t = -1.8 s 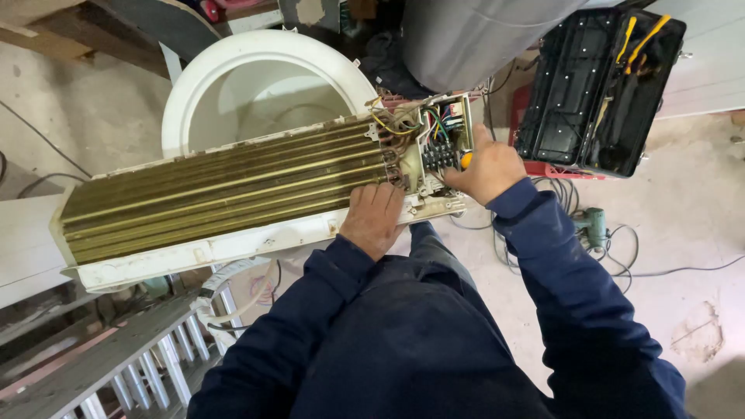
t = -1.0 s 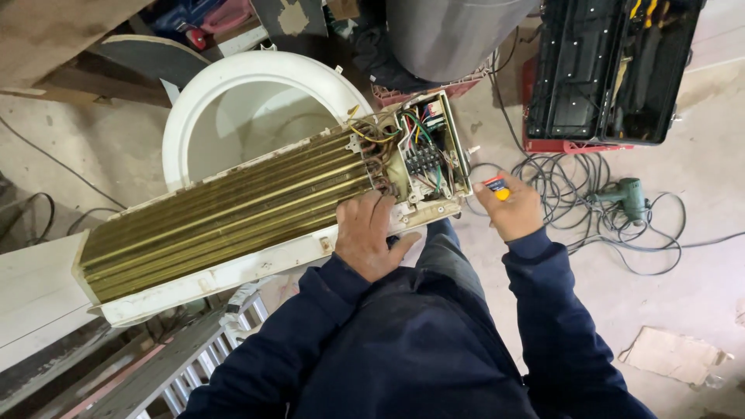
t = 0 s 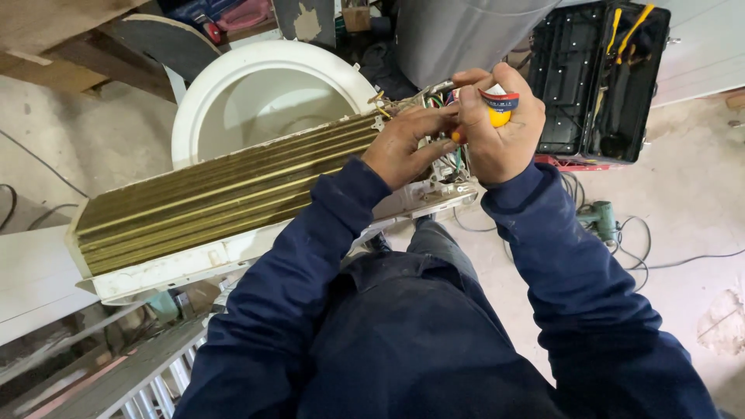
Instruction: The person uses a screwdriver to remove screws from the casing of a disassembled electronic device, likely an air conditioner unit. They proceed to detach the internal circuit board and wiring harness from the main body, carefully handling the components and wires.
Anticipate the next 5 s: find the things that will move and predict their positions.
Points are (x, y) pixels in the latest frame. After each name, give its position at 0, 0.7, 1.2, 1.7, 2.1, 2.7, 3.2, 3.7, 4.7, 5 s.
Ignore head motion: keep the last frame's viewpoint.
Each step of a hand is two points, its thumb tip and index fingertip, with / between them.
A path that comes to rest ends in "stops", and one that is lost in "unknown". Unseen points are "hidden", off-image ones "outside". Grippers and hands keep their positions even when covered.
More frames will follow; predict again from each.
red and yellow screwdriver: (477, 126) (454, 156) (456, 136) (463, 130) (475, 125) (479, 123) (453, 139) (466, 114) (486, 116) (486, 116)
left hand: (453, 149)/(463, 112) (455, 155)/(445, 138) (456, 162)/(451, 135) (466, 151)/(463, 126) (465, 147)/(472, 118) (466, 150)/(478, 122) (463, 153)/(464, 130) (468, 141)/(461, 116) (476, 140)/(470, 121) (478, 141)/(471, 124)
right hand: (466, 90)/(473, 95) (456, 165)/(435, 121) (445, 148)/(458, 116) (438, 150)/(472, 97) (462, 131)/(487, 106) (449, 135)/(493, 112) (451, 149)/(441, 126) (448, 131)/(483, 100) (468, 117)/(502, 107) (465, 118)/(501, 108)

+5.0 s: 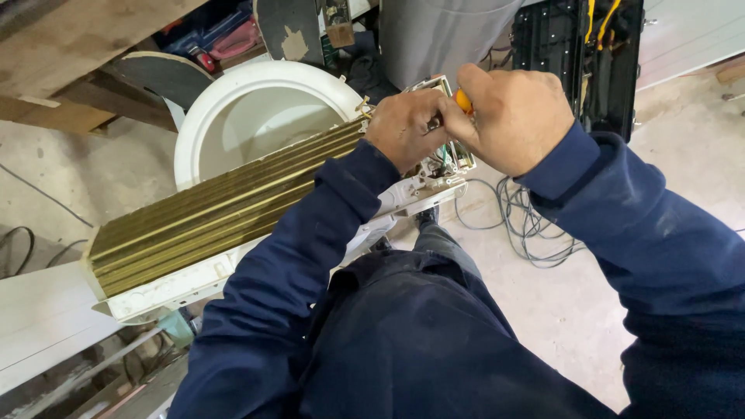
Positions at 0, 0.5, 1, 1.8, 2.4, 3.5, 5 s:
red and yellow screwdriver: (460, 102) (462, 105) (449, 114) (464, 109) (467, 108) hidden (472, 102)
left hand: (459, 131)/(450, 115) (461, 128)/(449, 113) (468, 135)/(456, 112) (462, 144)/(454, 112) (465, 137)/(469, 121) (470, 136)/(472, 114) (455, 136)/(465, 124)
right hand: (441, 107)/(473, 94) (448, 103)/(477, 100) (437, 135)/(450, 79) (452, 115)/(476, 98) (459, 113)/(483, 95) (449, 125)/(468, 106) (457, 108)/(488, 102)

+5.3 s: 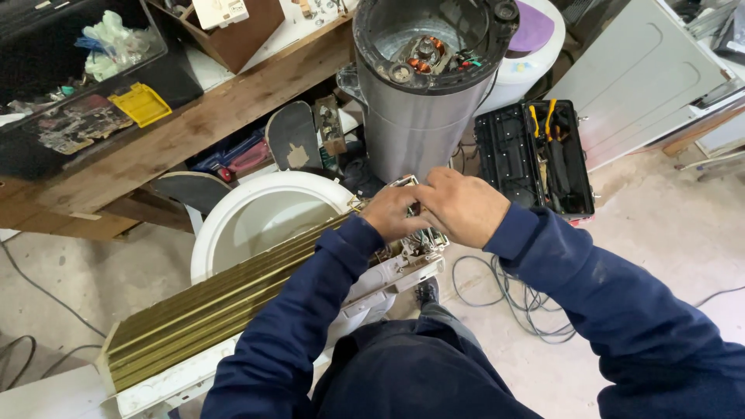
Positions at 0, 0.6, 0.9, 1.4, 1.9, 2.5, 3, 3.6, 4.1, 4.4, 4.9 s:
red and yellow screwdriver: (429, 195) (425, 205) (427, 207) (421, 203) (390, 198) (395, 200) (397, 202) (395, 207) (386, 265) stops
white control box with wiring: (421, 233) (421, 233) (421, 233) (421, 233) (416, 218) (412, 220) (416, 225) (414, 224) (413, 214) stops
left hand: (428, 222)/(428, 202) (432, 216)/(432, 198) (431, 214)/(433, 195) (435, 221)/(431, 198) (394, 208)/(384, 203) (401, 215)/(387, 207) (402, 216)/(386, 207) (401, 219)/(386, 213) (402, 284)/(370, 263) (393, 289)/(368, 269) (395, 284)/(369, 267)
right hand: (423, 218)/(418, 198) (423, 213)/(423, 195) (429, 207)/(416, 181) (415, 225)/(424, 175) (416, 247)/(432, 227) (423, 254)/(427, 238) (435, 256)/(450, 233) (431, 255)/(438, 234) (419, 210)/(414, 196) (426, 210)/(419, 188) (406, 194)/(424, 163)

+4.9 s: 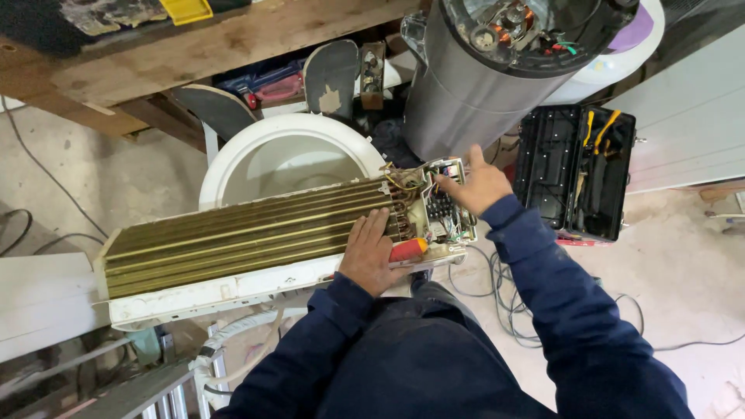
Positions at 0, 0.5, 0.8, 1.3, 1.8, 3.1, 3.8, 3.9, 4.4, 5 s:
white control box with wiring: (446, 207) (447, 212) (446, 213) (449, 214) (450, 212) (449, 202) (446, 182) (443, 180) (456, 191) (444, 210)
right hand: (445, 179)/(473, 151) (416, 179)/(443, 167) (417, 179)/(446, 170) (416, 181)/(445, 174) (421, 177)/(451, 171) (458, 247)/(479, 211) (455, 217)/(474, 195) (449, 214)/(472, 190) (461, 225)/(491, 205) (417, 184)/(453, 141)

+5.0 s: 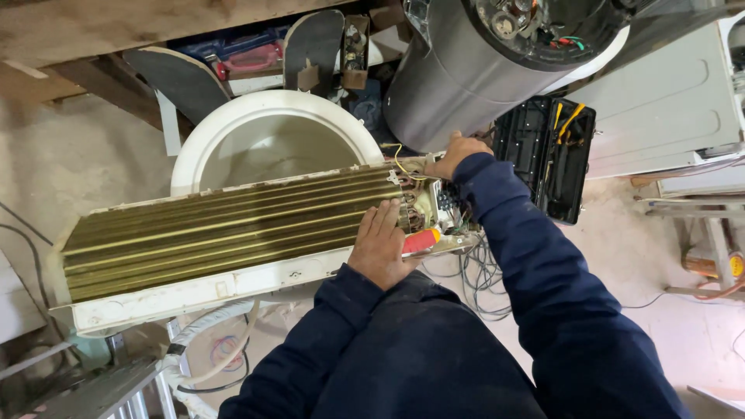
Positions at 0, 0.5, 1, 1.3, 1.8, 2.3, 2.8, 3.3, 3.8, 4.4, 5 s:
red and yellow screwdriver: (418, 241) (416, 242) (419, 243) (420, 243) (419, 241) (419, 240) (421, 240) (456, 195) (485, 218) (484, 204) (477, 209)
white control box with wiring: (448, 200) (456, 187) (466, 182) (465, 184) (464, 178) (466, 173) (467, 175) (471, 172) (476, 165) (472, 158) (475, 170)
left hand: (425, 257)/(401, 236) (423, 256)/(398, 238) (423, 257)/(400, 239) (424, 256)/(401, 237) (425, 256)/(401, 237) (427, 256)/(402, 236) (429, 254)/(403, 234) (466, 208)/(453, 203) (482, 240)/(480, 229) (472, 221)/(473, 207) (470, 223)/(464, 214)
right hand: (427, 174)/(463, 131) (427, 153)/(456, 143) (455, 155)/(474, 146) (476, 152)/(478, 149) (454, 180)/(498, 158) (475, 161)/(501, 141) (478, 165)/(503, 143) (476, 167)/(515, 145) (476, 164)/(501, 149) (478, 154)/(501, 141) (431, 258)/(436, 238)

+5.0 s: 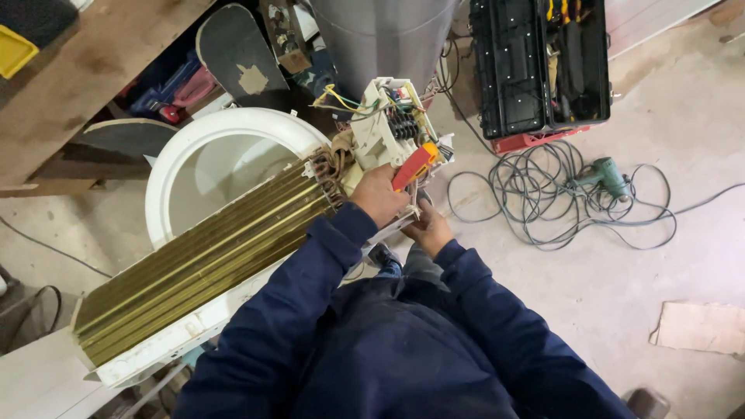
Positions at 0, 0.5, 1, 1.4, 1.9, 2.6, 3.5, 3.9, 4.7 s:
red and yellow screwdriver: (411, 169) (404, 162) (410, 157) (421, 162) (414, 156) (421, 155) (413, 160) (403, 163) (419, 176)
white power cable: (417, 196) (450, 203) (422, 218) (418, 238) (417, 240) (431, 235) (544, 166) (518, 169) (432, 233)
right hand: (403, 226)/(405, 203) (464, 214)/(470, 213) (417, 243)/(412, 238) (379, 294)/(372, 291) (390, 304)/(383, 301) (384, 286)/(385, 289) (633, 148)/(624, 156) (568, 185)/(602, 166) (339, 262)/(352, 241)

